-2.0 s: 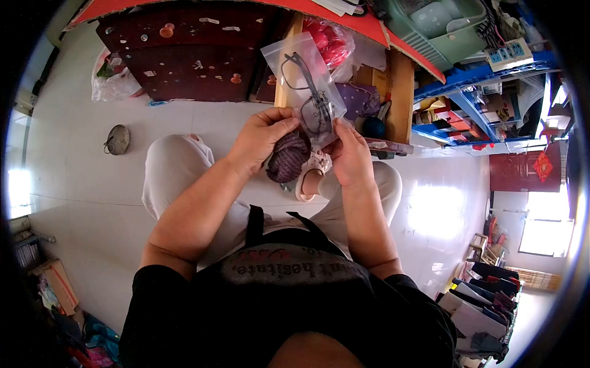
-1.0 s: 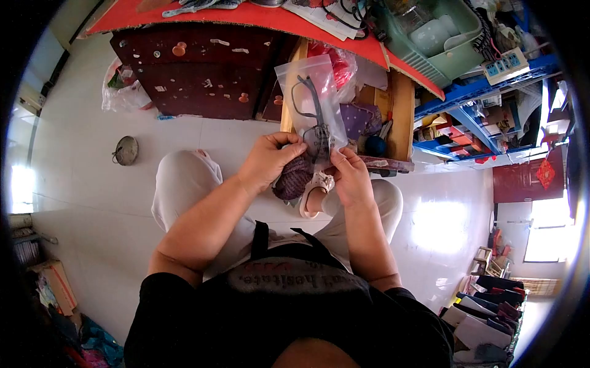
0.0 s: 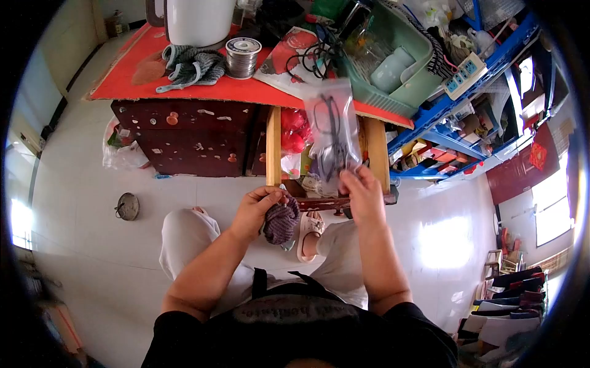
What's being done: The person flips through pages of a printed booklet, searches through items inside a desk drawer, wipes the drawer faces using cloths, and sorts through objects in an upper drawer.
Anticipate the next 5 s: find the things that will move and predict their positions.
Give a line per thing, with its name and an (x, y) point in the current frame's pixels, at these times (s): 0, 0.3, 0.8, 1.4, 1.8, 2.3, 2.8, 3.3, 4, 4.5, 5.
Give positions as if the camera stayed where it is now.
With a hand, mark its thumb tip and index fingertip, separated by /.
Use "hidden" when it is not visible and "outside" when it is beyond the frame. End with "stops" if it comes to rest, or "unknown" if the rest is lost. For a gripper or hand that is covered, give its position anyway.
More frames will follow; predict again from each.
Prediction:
clear plastic bag with eyeglasses: (332, 133) (299, 73) (282, 77) stops
purple striped cloth: (281, 219) (279, 221) (296, 206) (384, 141) (381, 133) (390, 164) (345, 192) (279, 189) (277, 186) (274, 184) (275, 182)
blue yarn ball: (352, 186) (352, 186) (352, 186) (352, 186) (352, 186) (352, 186) (352, 186) (352, 186) (352, 186) (343, 183) (366, 145)
purple polka-dot fabric pouch: (334, 166) (334, 166) (334, 166) (334, 166) (334, 166) (334, 166) (334, 166) (334, 166) (347, 127) (337, 158) (337, 158)
left hand: (279, 193)/(285, 193) (277, 191)/(281, 194) (277, 194)/(288, 183) (273, 192)/(274, 179) (280, 197)/(271, 176) (284, 197)/(272, 175) (289, 203)/(271, 176) (282, 196)/(272, 173) (282, 193)/(270, 172) (277, 192)/(268, 172) (276, 188)/(270, 172)
right hand: (343, 173)/(341, 167) (311, 100)/(310, 99) (295, 224)/(302, 198) (383, 147)/(394, 136) (378, 136)/(388, 131) (391, 180)/(397, 169) (352, 208)/(356, 190) (337, 163)/(344, 147) (367, 124)/(361, 122) (329, 188)/(340, 175) (360, 148)/(375, 136)

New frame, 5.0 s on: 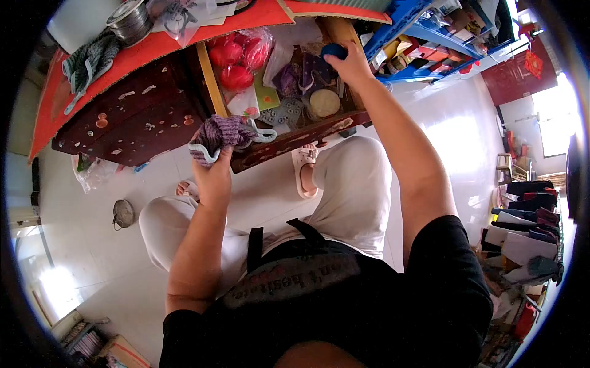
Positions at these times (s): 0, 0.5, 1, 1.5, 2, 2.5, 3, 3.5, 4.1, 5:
clear plastic bag with eyeglasses: (178, 16) (178, 16) (178, 16) (178, 16) (178, 16) (178, 16) (178, 16) (178, 16) (280, 6) (279, 80)
purple striped cloth: (224, 136) (223, 136) (227, 149) (360, 109) (248, 153) (367, 40) (369, 66) (200, 139) (188, 141) (197, 137)
blue yarn ball: (334, 53) (324, 26) (319, 110) stops
left hand: (227, 144)/(215, 127) (229, 142)/(217, 124) (227, 150)/(205, 132) (256, 162)/(217, 123) (262, 165)/(221, 126) (261, 164)/(216, 125) (265, 163)/(210, 124) (212, 146)/(197, 129) (194, 141)/(194, 131) (200, 138)/(199, 129)
right hand: (327, 58)/(344, 41) (320, 30)/(335, 22) (317, 97)/(311, 80) (373, 112)/(379, 91) (263, 161)/(265, 133) (363, 44)/(375, 40) (376, 74)/(382, 70) (212, 44)/(224, 15) (346, 20)/(336, 18) (301, 96)/(302, 88)

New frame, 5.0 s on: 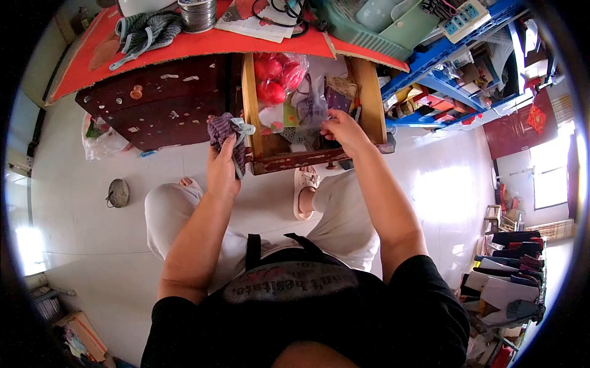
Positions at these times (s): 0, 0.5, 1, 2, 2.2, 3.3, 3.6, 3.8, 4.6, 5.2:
clear plastic bag with eyeglasses: (306, 103) (319, 88) (330, 87) (318, 83) (318, 83) (318, 83) hidden hidden hidden hidden
red-and-white booklet with black corded tool: (263, 17) (263, 17) (263, 17) (267, 8) (266, 10) (359, 135) (338, 105) (337, 103) (335, 104) (327, 112)
black mosquito coil with blue lighter: hidden hidden hidden hidden hidden (275, 21) (275, 21) (275, 21) (275, 21) (260, 27)
right hand: (323, 122)/(324, 114) (339, 107)/(335, 101) (350, 106)/(362, 95) outside/(307, 8) (280, 5)/(297, 9) (387, 133)/(376, 122) (365, 89)/(359, 89) (354, 87)/(353, 84) (345, 89)/(354, 75) (262, 41)/(278, 16)

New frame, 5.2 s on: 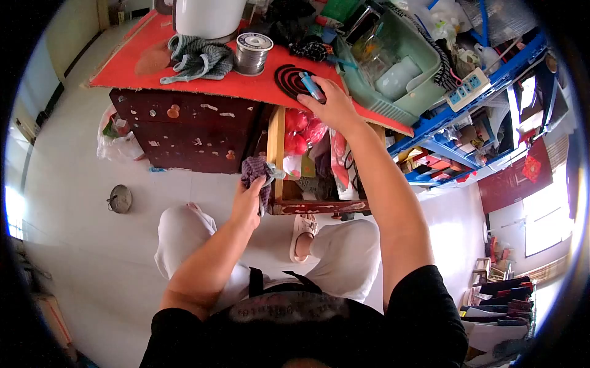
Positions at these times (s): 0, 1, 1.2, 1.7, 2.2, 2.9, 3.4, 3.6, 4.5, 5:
purple striped cloth: (258, 175) (258, 176) (258, 174) (251, 169) (257, 201) (234, 155) (231, 155) (226, 156) (238, 160) (260, 164)
gray-green striped cloth: (199, 59) (199, 59) (199, 59) (188, 63) (251, 176) (250, 188) (249, 187) (248, 186) (248, 188) (270, 198)
spool of solder wire: (253, 53) (253, 53) (253, 53) (253, 53) (253, 53) (253, 53) (257, 77) (311, 128) (292, 184) (293, 187)
black mosquito coil with blue lighter: (299, 83) (309, 78) (313, 74) (324, 80) stops
left hand: (262, 177)/(257, 170) (264, 178)/(259, 173) (263, 176)/(257, 171) (259, 176)/(252, 170) (246, 171)/(257, 163) (225, 165)/(248, 159) (229, 161)/(250, 159) (226, 162)/(245, 157) (228, 164)/(246, 160) (246, 177)/(273, 173)
right hand: (302, 99)/(316, 77) (309, 92)/(319, 77) (303, 82)/(310, 65) (196, 79)/(207, 66) (286, 168)/(274, 166) (249, 61)/(275, 32) (257, 74)/(272, 51) (309, 141)/(322, 108) (290, 192)/(297, 166) (309, 227)/(307, 206)

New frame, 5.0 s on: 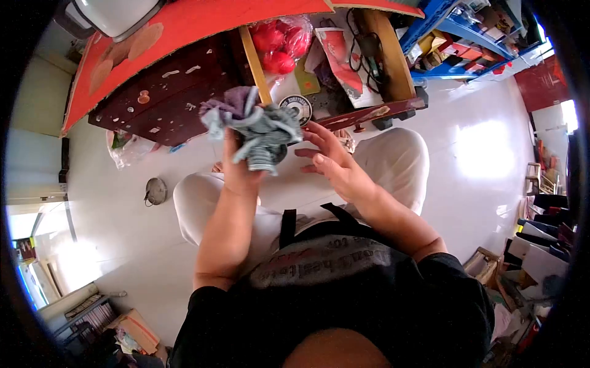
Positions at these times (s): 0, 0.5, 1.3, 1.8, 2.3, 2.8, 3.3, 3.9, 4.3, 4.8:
purple striped cloth: (230, 104) (256, 124) (254, 117) (252, 118) (251, 117) (250, 132) (256, 141) stops
gray-green striped cloth: (265, 134) (339, 123) (392, 36) (417, 92) (293, 144) (406, 80) (388, 41) (416, 104) (390, 127) (395, 102)
wooden drawer with dark red front: (327, 72) (327, 72) (327, 72) (327, 72) (327, 72) (327, 72) (327, 72) (327, 72) (327, 72) (336, 59)
left hand: (220, 125)/(251, 107) (240, 125)/(257, 101) (247, 119)/(258, 103) (242, 116)/(252, 101) (245, 117)/(260, 102) (241, 126)/(255, 111) (250, 130)/(263, 119) (249, 135)/(263, 124) (250, 132)/(263, 124) (243, 134)/(257, 118)
right hand: (313, 156)/(309, 129) (345, 141)/(341, 122) (392, 44)/(399, 37) (416, 101)/(417, 87) (306, 161)/(295, 131) (411, 86)/(420, 65) (397, 52)/(398, 35) (407, 110)/(419, 99) (390, 134)/(389, 125) (399, 107)/(395, 100)

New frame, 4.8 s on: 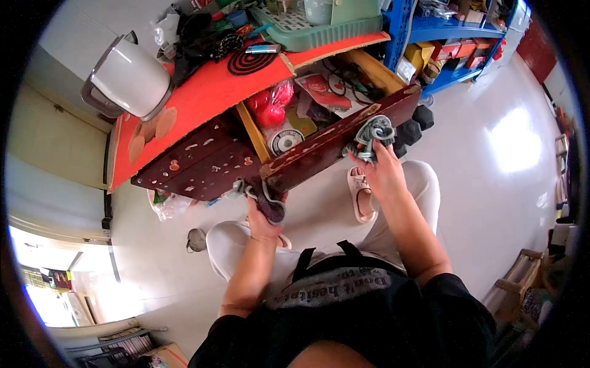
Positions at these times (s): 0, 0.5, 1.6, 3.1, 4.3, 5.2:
purple striped cloth: (264, 198) (258, 179) (273, 180) (279, 182) (268, 183) (184, 162)
gray-green striped cloth: (372, 137) (334, 99) (263, 117) (385, 74) (292, 115) (287, 154)
wooden drawer with dark red front: (318, 110) (307, 93) (302, 99) (313, 98) (289, 95) (282, 97)
left hand: (250, 190)/(261, 176) (246, 174)/(258, 161) (264, 177)/(274, 170) (269, 177)/(281, 171) (261, 180)/(272, 173) (187, 166)/(169, 167)
right hand: (375, 141)/(371, 135) (334, 102)/(332, 93) (280, 139)/(263, 133) (383, 77)/(392, 66) (293, 105)/(292, 106) (289, 143)/(285, 138)

